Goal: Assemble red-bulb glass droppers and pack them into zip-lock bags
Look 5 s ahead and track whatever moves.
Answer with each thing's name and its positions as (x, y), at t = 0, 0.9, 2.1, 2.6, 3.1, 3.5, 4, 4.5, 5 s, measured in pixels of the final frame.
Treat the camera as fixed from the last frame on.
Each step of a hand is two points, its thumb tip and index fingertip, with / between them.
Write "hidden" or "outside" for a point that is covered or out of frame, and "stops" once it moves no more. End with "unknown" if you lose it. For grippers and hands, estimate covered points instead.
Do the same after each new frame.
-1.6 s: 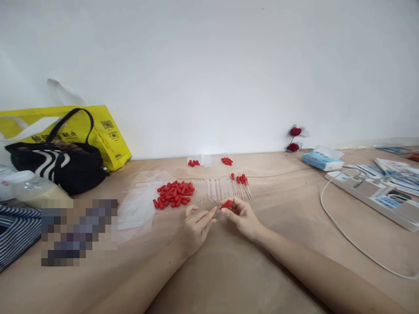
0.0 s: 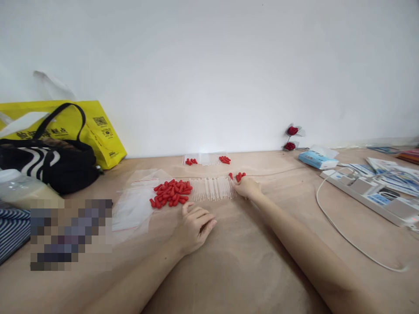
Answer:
red-bulb glass dropper: hidden (249, 179) (256, 187) stops
clear glass dropper tube: hidden (196, 196) (209, 207) (212, 208) (214, 216) stops
red rubber bulb: hidden hidden (228, 197) (224, 206) (225, 216) (222, 220) (223, 215) (222, 218) (239, 186)
left hand: (214, 221)/(217, 220) (197, 200)/(202, 195) (205, 210)/(211, 208) (206, 211)/(213, 209) (205, 218)/(216, 216) (205, 221)/(217, 220) (209, 215)/(210, 217) stops
right hand: (234, 186)/(238, 190) (250, 175)/(247, 174) (230, 202)/(229, 196) (223, 210)/(218, 209) (222, 220)/(220, 218) (220, 225)/(216, 223) (221, 219)/(219, 216) (221, 222)/(216, 220) (220, 220)/(216, 216)

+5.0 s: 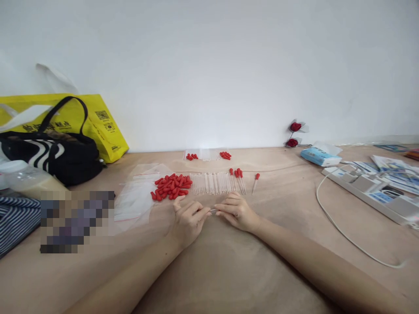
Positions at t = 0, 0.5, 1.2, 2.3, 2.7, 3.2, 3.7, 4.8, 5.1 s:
clear glass dropper tube: (213, 211) (246, 175) (245, 183) hidden hidden hidden hidden hidden hidden
red rubber bulb: (238, 181) (250, 160) (243, 173) hidden hidden hidden hidden hidden hidden
clear glass dropper tube: hidden hidden hidden hidden (231, 184) (217, 205) stops
left hand: (208, 210)/(211, 212) (211, 208)/(213, 201) (212, 209)/(214, 212) (193, 196)/(193, 195) (185, 193)/(186, 191) (192, 182)/(194, 185) (187, 180)/(191, 183) (206, 208)/(209, 208) (206, 209)/(208, 208)
right hand: (218, 214)/(214, 210) (243, 166)/(245, 162) (254, 175)/(260, 169) (233, 180)/(237, 181) (232, 181)/(234, 186) (226, 210)/(225, 213) (227, 208)/(219, 204) (227, 205)/(222, 206) (225, 209)/(219, 208)

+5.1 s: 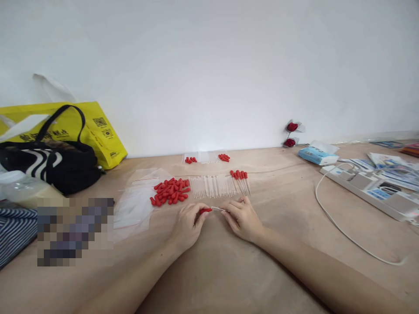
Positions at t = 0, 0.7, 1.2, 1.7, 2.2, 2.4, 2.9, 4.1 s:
clear glass dropper tube: (219, 208) (217, 216) (217, 217) (217, 215) (225, 195) (237, 181) hidden (236, 185)
red rubber bulb: (206, 210) (208, 216) (206, 219) (204, 216) (214, 189) (232, 172) stops
left hand: (206, 213)/(208, 211) (209, 217)/(211, 219) (210, 220)/(212, 223) (205, 218)/(206, 217) (202, 215)/(200, 198) (199, 214)/(198, 200) (200, 215)/(200, 210) (187, 196)/(190, 194)
right hand: (225, 212)/(220, 212) (225, 217)/(219, 218) (221, 218)/(216, 220) (221, 218)/(217, 215) (229, 198)/(226, 197) (238, 180)/(236, 178) (238, 182)/(240, 179) (235, 208)/(235, 211)

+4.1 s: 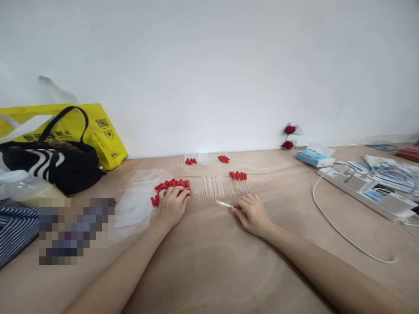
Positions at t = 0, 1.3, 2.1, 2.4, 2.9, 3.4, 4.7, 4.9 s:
clear glass dropper tube: (225, 204) (244, 189) (216, 211) (218, 217) (218, 221) (219, 221) (235, 182) (235, 183)
red rubber bulb: hidden (201, 211) (204, 211) (205, 217) (207, 222) (207, 223) (232, 175) (232, 175)
left hand: (188, 196)/(190, 194) (201, 212)/(203, 208) (206, 213)/(208, 213) (208, 218)/(210, 220) (211, 223)/(212, 226) (210, 224)/(211, 226) (193, 207)/(193, 205) (184, 199)/(181, 197)
right hand: (234, 208)/(235, 211) (250, 195)/(244, 188) (224, 216)/(218, 215) (225, 218)/(220, 220) (224, 220)/(221, 224) (223, 220)/(220, 220) (237, 184)/(236, 185) (237, 185)/(237, 188)

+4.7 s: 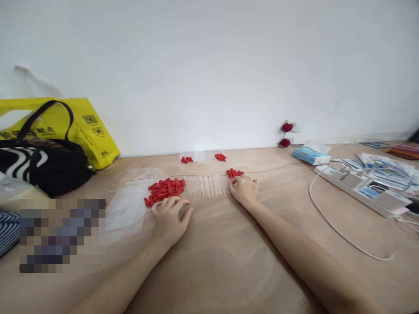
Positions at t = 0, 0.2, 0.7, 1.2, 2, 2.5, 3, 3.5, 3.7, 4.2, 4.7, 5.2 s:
clear glass dropper tube: hidden hidden hidden (217, 209) (222, 202) (224, 205) (217, 211) (213, 215) (214, 218) (216, 220) (214, 212) hidden
red rubber bulb: hidden hidden hidden hidden (179, 196) (195, 216) (203, 213) (201, 213) (203, 217) (206, 221) (200, 210) (227, 174)
left hand: (189, 207)/(189, 206) (180, 200)/(176, 197) (179, 198)/(182, 197) (179, 199)/(183, 197) (182, 200)/(183, 196) (196, 221)/(197, 214) (205, 216)/(206, 216) (205, 214)/(207, 215) (205, 218)/(208, 220) (208, 221)/(211, 225) (200, 213)/(202, 205) (187, 205)/(187, 202)
right hand: (234, 183)/(234, 184) (234, 184)/(234, 187) (233, 185)/(234, 186) (227, 209)/(230, 210) (229, 203)/(229, 206) (230, 207)/(224, 207) (222, 214)/(218, 215) (219, 220)/(214, 220) (220, 219)/(215, 220) (219, 220)/(215, 222) (222, 213)/(218, 212) (233, 184)/(233, 190)

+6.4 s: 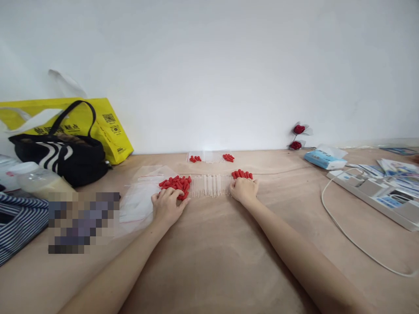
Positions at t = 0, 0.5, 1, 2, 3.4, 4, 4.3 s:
red rubber bulb: (181, 197) (203, 212) (206, 210) (207, 211) (210, 215) (235, 173) (234, 174)
clear glass dropper tube: hidden hidden (229, 202) (220, 214) (220, 216) (236, 182) hidden
left hand: (187, 197)/(182, 196) (200, 211)/(200, 213) (207, 212)/(210, 213) (210, 212)/(213, 213) (211, 215)/(213, 214) (188, 198)/(187, 196) (185, 198)/(185, 195)
right hand: (234, 184)/(236, 187) (235, 183)/(236, 184) (239, 210)/(229, 204) (228, 220)/(220, 217) (227, 215)/(222, 214) (239, 181)/(239, 182) (238, 181)/(238, 182)

